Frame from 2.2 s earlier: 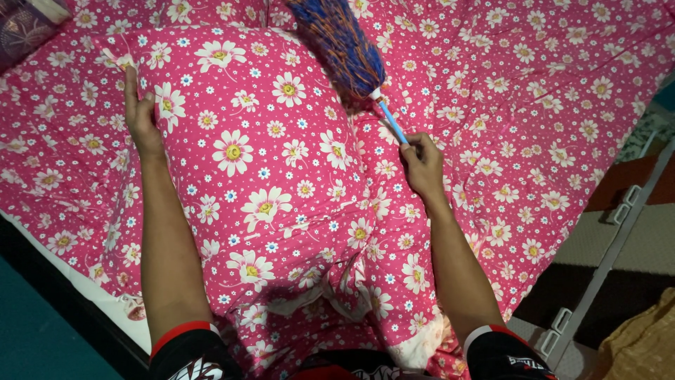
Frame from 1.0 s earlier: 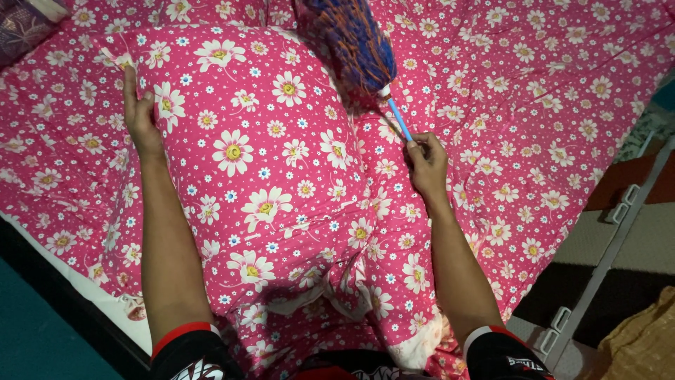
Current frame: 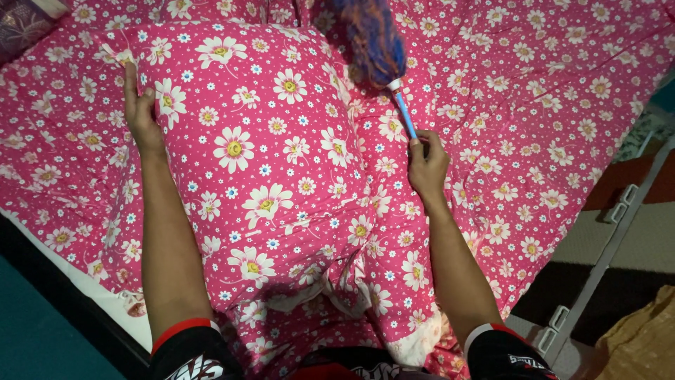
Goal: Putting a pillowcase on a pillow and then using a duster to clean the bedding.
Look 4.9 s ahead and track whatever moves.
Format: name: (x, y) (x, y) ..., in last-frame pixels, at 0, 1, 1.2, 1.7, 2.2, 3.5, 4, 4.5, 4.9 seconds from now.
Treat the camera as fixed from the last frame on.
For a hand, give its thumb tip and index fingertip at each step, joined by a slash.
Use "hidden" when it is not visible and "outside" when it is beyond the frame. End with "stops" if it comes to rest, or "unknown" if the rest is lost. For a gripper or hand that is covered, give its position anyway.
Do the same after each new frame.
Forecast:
blue and orange duster: (381, 53) (356, 60) (348, 64) (324, 74) (352, 52) (307, 69) (275, 74) (326, 59) (275, 78)
left hand: (151, 90)/(125, 62) (149, 88)/(123, 60) (147, 89)/(120, 60) (149, 89)/(124, 61) (134, 92)/(123, 60) (143, 93)/(125, 58) (140, 95)/(122, 63) stops
right hand: (415, 139)/(415, 135) (406, 143)/(407, 138) (405, 148)/(403, 144) (399, 149)/(399, 144) (401, 137)/(398, 131) (383, 140)/(377, 137) (374, 143)/(366, 141) (387, 138)/(380, 134) (377, 145)/(367, 143)

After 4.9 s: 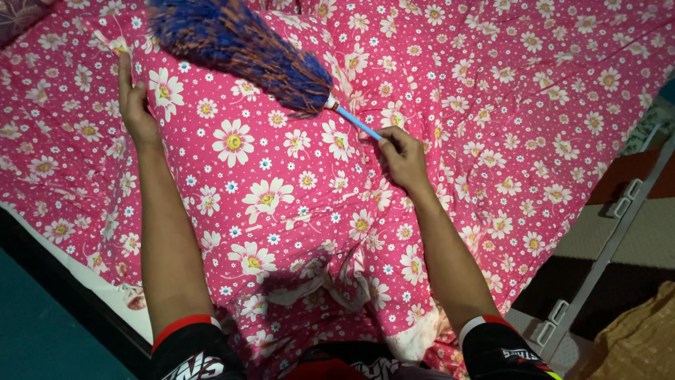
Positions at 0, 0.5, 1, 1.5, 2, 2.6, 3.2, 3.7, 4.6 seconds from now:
blue and orange duster: (280, 70) (347, 46) (274, 68) (343, 50) (294, 64) (317, 54) (297, 59) (336, 49) (347, 50)
right hand: (382, 141)/(372, 138) (393, 131)/(390, 121) (378, 141)/(370, 138) (390, 129)/(388, 126) (382, 140)/(376, 139) (387, 135)/(384, 132) (382, 139)/(378, 135) (389, 133)/(386, 129) (393, 132)/(391, 126)

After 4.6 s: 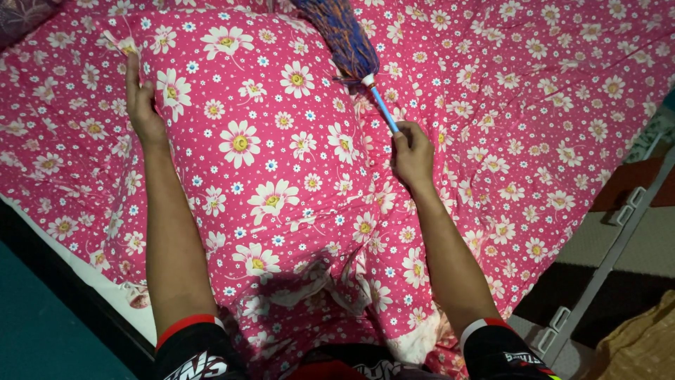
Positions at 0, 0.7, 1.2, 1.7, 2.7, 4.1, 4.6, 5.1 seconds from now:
blue and orange duster: (351, 51) (324, 56) (364, 47) (278, 44) (253, 75) (292, 59) (352, 41) (324, 49)
pink floral pillow: (258, 149) (256, 148) (257, 148) (290, 143) (287, 136) (274, 133) stops
left hand: (149, 85)/(129, 53) (144, 86)/(127, 53) (145, 84)/(128, 51) (196, 41)/(199, 32) (216, 98)/(218, 91) (186, 98)/(176, 88) stops
right hand: (398, 133)/(395, 126) (391, 139)/(387, 132) (403, 134)/(399, 126) (381, 122)/(373, 108) (371, 132)/(368, 122) (381, 133)/(377, 122) (397, 125)/(393, 116) (387, 128)/(381, 126)

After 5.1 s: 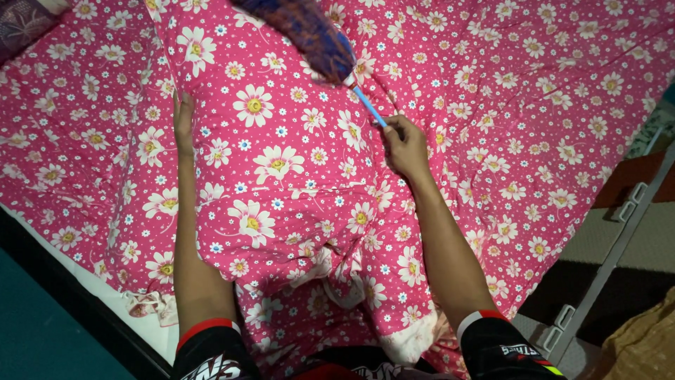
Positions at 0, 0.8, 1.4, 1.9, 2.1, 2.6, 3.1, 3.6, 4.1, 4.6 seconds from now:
blue and orange duster: (325, 50) (289, 60) (343, 49) (240, 65) (245, 65) (316, 50) (372, 31) (342, 38) (383, 26) (345, 25)
pink floral pillow: (274, 133) (273, 132) (271, 134) (275, 134) (275, 135) (281, 132) (291, 123) (289, 117) (292, 122) (292, 126)
left hand: (183, 99)/(173, 88) (179, 102)/(171, 88) (178, 106)/(172, 88) (192, 96)/(160, 78) (196, 98)/(176, 76) (205, 92)/(199, 66) (247, 62)/(241, 35) (301, 34)/outside (307, 52)/(289, 10) (306, 53)/(287, 12)
right hand: (386, 129)/(381, 126) (383, 135)/(377, 130) (392, 126)/(390, 119) (360, 134)/(350, 118) (354, 135)/(348, 121) (379, 130)/(367, 102) (399, 123)/(401, 94) (393, 127)/(385, 95) (425, 101)/(416, 80) (412, 99)/(397, 78)

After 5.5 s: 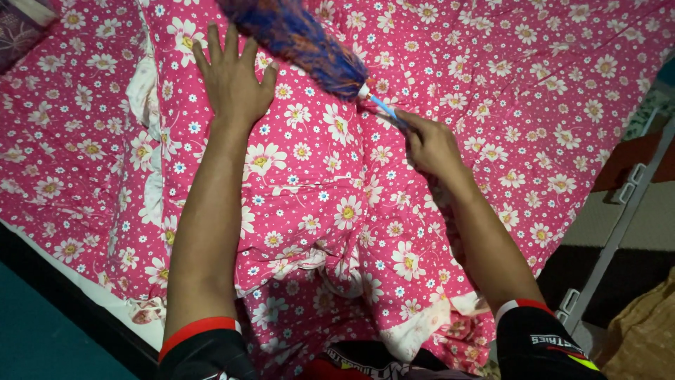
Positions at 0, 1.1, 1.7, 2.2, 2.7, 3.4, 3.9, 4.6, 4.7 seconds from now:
blue and orange duster: (323, 60) (409, 23) (342, 25) (385, 21) (427, 20) (431, 29) (352, 40) (407, 31) (419, 30)
left hand: (273, 66)/(251, 42) (272, 69)/(251, 35) (310, 58)/(278, 25) (308, 61)/(279, 29) (307, 64)/(277, 35) stops
right hand: (406, 128)/(398, 111) (442, 86)/(441, 67) (387, 89)/(382, 72) (407, 85)/(407, 66) (424, 92)/(432, 68) (426, 99)/(433, 81) (404, 111)/(398, 92) (421, 105)/(422, 87) (425, 105)/(429, 85)

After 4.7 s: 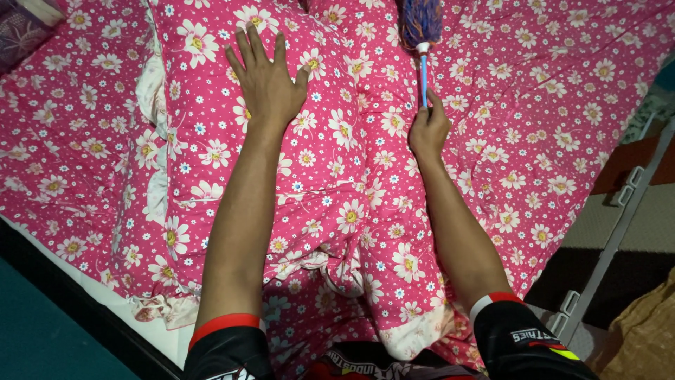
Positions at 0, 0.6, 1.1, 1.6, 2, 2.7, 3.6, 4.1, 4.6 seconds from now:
blue and orange duster: (422, 32) (357, 44) (429, 42) (405, 39) (373, 52) (445, 45) (446, 44) (380, 52) (404, 52)
right hand: (426, 107)/(430, 87) (409, 120)/(406, 104) (433, 119)/(435, 106) (429, 124)/(428, 108) (423, 129)/(421, 115) (445, 127)/(449, 112) (446, 126)/(449, 112) (426, 129)/(424, 114) (433, 137)/(432, 124)

